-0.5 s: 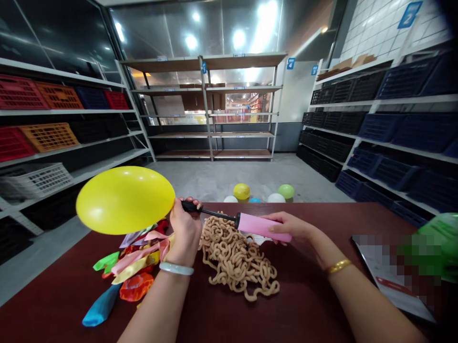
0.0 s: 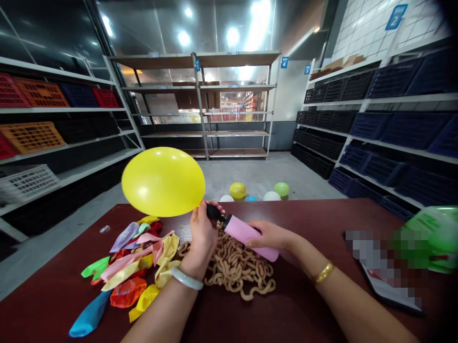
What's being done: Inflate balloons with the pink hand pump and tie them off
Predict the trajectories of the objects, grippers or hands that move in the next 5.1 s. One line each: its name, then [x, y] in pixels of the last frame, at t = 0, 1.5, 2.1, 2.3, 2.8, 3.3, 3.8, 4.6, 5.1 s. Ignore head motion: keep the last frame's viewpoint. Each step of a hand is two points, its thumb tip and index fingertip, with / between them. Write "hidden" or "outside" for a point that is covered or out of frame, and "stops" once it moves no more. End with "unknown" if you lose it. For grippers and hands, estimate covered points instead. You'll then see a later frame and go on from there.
bright yellow balloon: [163, 182] [149, 180] [178, 182] [175, 190] [167, 186] [199, 173] [206, 177] [188, 181] [222, 176]
pink hand pump: [242, 232] [247, 230] [254, 229] [253, 227] [264, 228] [264, 226] [269, 224] [252, 226] [252, 226]
left hand: [209, 200]/[209, 204] [199, 194]/[200, 196] [219, 201]/[219, 203] [227, 204]/[225, 205] [205, 198]/[207, 204] [211, 205]/[207, 213] [220, 206]/[218, 213] [220, 205]/[222, 206] [216, 209]/[213, 214]
right hand: [245, 248]/[236, 231] [251, 240]/[243, 231] [249, 243]/[242, 220] [242, 237]/[242, 215] [250, 226]/[253, 226] [260, 228]/[265, 228] [258, 226]/[265, 221] [251, 234]/[248, 237] [249, 236]/[249, 238]

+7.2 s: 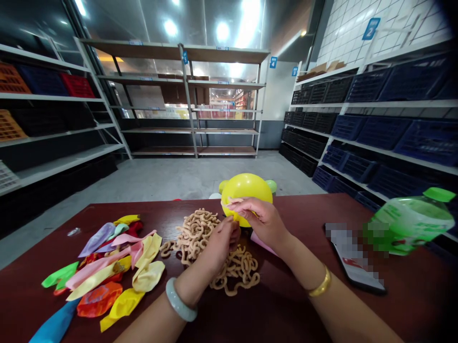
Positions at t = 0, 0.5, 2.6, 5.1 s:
bright yellow balloon: [247, 193] [248, 193] [233, 184] [225, 181]
short piece of tan yarn: [235, 202] [229, 214] [193, 201] [189, 200]
left hand: [240, 221]/[232, 231] [233, 213]/[230, 226] [212, 210]/[207, 221] [195, 201]/[195, 214]
right hand: [239, 210]/[232, 213] [235, 225]/[231, 236] [223, 229]/[214, 231] [229, 218]/[227, 229]

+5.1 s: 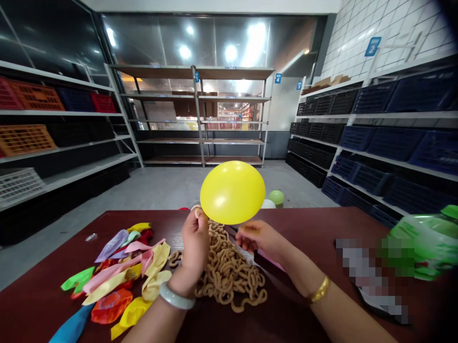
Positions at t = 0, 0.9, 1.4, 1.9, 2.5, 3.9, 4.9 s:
bright yellow balloon: [233, 192] [249, 202] [257, 201] [253, 203] [255, 203] [240, 194] [240, 198]
short piece of tan yarn: [199, 211] [227, 220] [231, 221] [235, 220] [237, 221] [242, 224] [245, 225]
left hand: [204, 212]/[205, 224] [236, 227]/[239, 233] [244, 228]/[243, 236] [241, 228]/[243, 235] stops
right hand: [237, 229]/[235, 241] [248, 223]/[240, 223] [247, 226]/[235, 231] [243, 228]/[234, 222] [244, 227]/[240, 227] [247, 224]/[240, 225] [249, 222]/[244, 226]

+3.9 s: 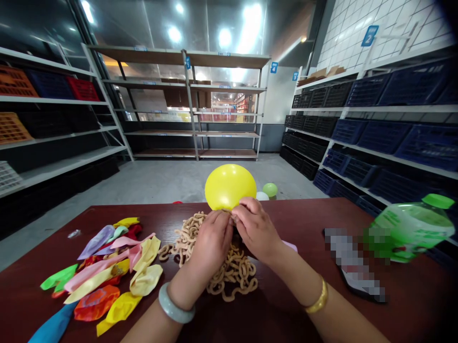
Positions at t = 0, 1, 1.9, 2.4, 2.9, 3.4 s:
bright yellow balloon: [230, 187] [231, 191] [232, 185] [243, 195] [241, 191] [233, 188]
right hand: [238, 216]/[231, 218] [240, 214]/[235, 219] [233, 218]/[232, 222] [235, 218]/[234, 223] [240, 215]/[243, 219] [240, 211]/[242, 215]

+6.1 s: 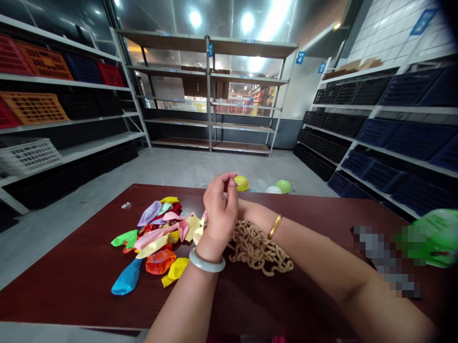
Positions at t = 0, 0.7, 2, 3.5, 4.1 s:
pink hand pump: [309, 236] [309, 236] [270, 223] [272, 216] [274, 216]
pale cream balloon: [200, 232] [250, 186] [232, 187] [242, 186] [244, 189]
left hand: [232, 182]/[235, 176] [254, 184]/[268, 196] [231, 183]/[237, 179] [256, 186]/[256, 186] [259, 189]/[260, 190]
right hand: [203, 193]/[197, 203] [248, 177]/[250, 178] [279, 236]/[277, 223] [278, 229]/[275, 214] [280, 229]/[275, 213]

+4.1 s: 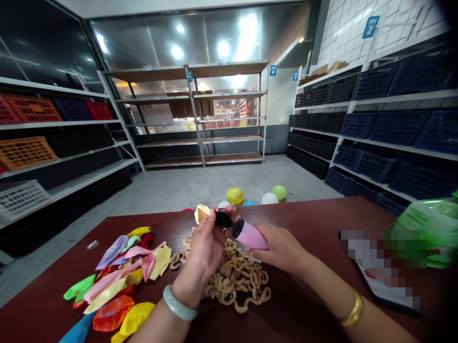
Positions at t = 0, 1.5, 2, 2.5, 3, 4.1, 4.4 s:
pale cream balloon: [202, 213] [152, 225] [147, 195] [165, 209] [172, 209] [173, 201] [168, 193]
left hand: [217, 211]/[221, 212] [175, 203]/[179, 206] [178, 202]/[186, 202] [173, 201]/[181, 200] [190, 204]/[193, 207] [205, 209]/[204, 212] [199, 208]/[199, 203]
right hand: [251, 252]/[249, 233] [265, 240]/[254, 220] [267, 237]/[256, 217] [268, 238]/[255, 219] [270, 237]/[256, 218] [255, 243]/[245, 222] [255, 239]/[242, 225]

